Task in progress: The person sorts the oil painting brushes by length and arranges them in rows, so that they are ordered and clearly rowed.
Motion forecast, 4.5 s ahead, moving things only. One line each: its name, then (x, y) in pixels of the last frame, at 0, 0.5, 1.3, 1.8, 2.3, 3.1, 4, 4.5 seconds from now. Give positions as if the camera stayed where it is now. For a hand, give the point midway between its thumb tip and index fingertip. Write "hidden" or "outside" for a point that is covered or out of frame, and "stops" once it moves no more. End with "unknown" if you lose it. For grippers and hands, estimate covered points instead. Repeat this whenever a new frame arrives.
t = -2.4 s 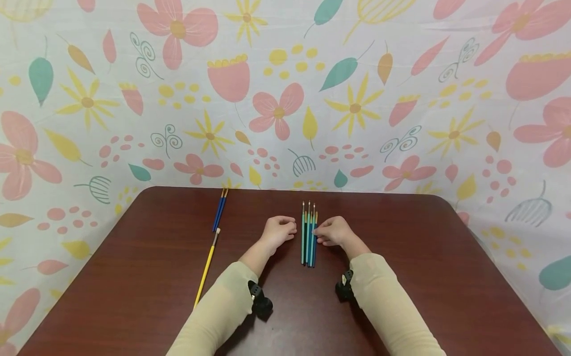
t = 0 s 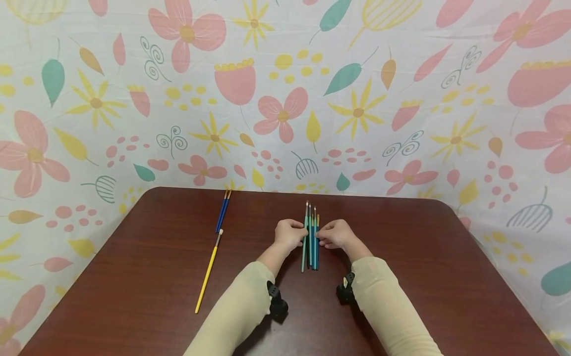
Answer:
long mint-green paintbrush: (305, 237) (302, 237) (292, 239) (282, 242) (269, 247) (248, 250) (205, 258) (207, 267)
left hand: (315, 228) (312, 227) (301, 224) (290, 223) (276, 225) (253, 225) (213, 234) (218, 244)

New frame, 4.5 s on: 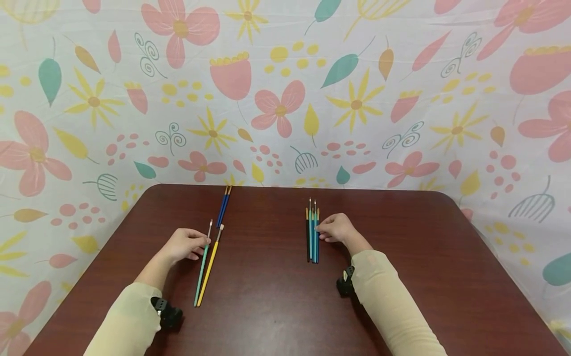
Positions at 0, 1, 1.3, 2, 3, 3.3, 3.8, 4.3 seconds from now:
left hand: (219, 240) (223, 241) (223, 241) (222, 235) (248, 223) (259, 221) (277, 220) (291, 219)

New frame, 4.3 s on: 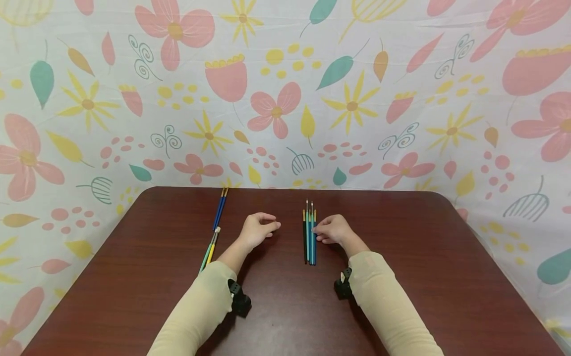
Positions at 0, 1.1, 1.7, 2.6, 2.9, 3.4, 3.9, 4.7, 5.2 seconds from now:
short black paintbrush: (304, 237) (304, 237) (306, 239) (303, 235) (300, 233) (294, 228) (284, 222) (254, 211) (227, 199)
left hand: (287, 221) (311, 221) (317, 225) (313, 221) (311, 219) (305, 216) (294, 210) (264, 202) (237, 197)

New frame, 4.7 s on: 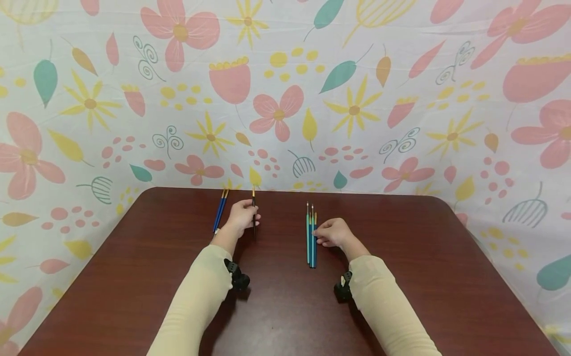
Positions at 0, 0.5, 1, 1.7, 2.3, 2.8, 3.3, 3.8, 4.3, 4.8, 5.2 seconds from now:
short black paintbrush: (254, 213) (228, 201) (212, 203) (215, 209) stops
left hand: (265, 204) (238, 199) (222, 202) (223, 206) (224, 206) (225, 205) (228, 202) (244, 201) (267, 207) (296, 216) (311, 222)

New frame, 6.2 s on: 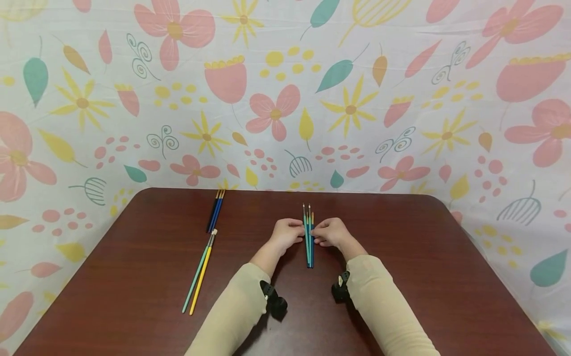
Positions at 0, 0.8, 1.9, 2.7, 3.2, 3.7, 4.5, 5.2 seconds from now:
long mint-green paintbrush: (306, 235) (307, 236) (303, 235) (288, 233) (275, 234) (255, 234) (209, 246) (192, 261)
left hand: (313, 225) (317, 227) (312, 223) (298, 217) (286, 214) (269, 216) (225, 222) (208, 239)

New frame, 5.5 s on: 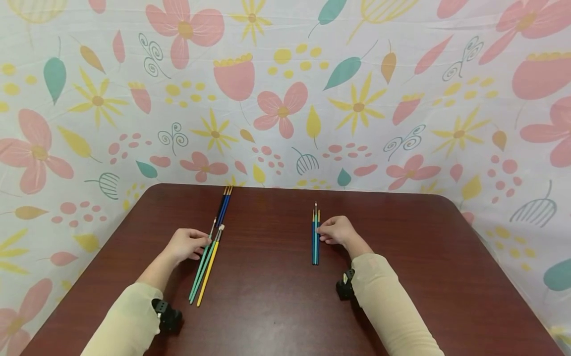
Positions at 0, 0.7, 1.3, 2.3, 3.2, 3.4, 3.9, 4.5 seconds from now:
left hand: (219, 239) (220, 242) (221, 243) (245, 225) (287, 223) (294, 224) (310, 225) (319, 224)

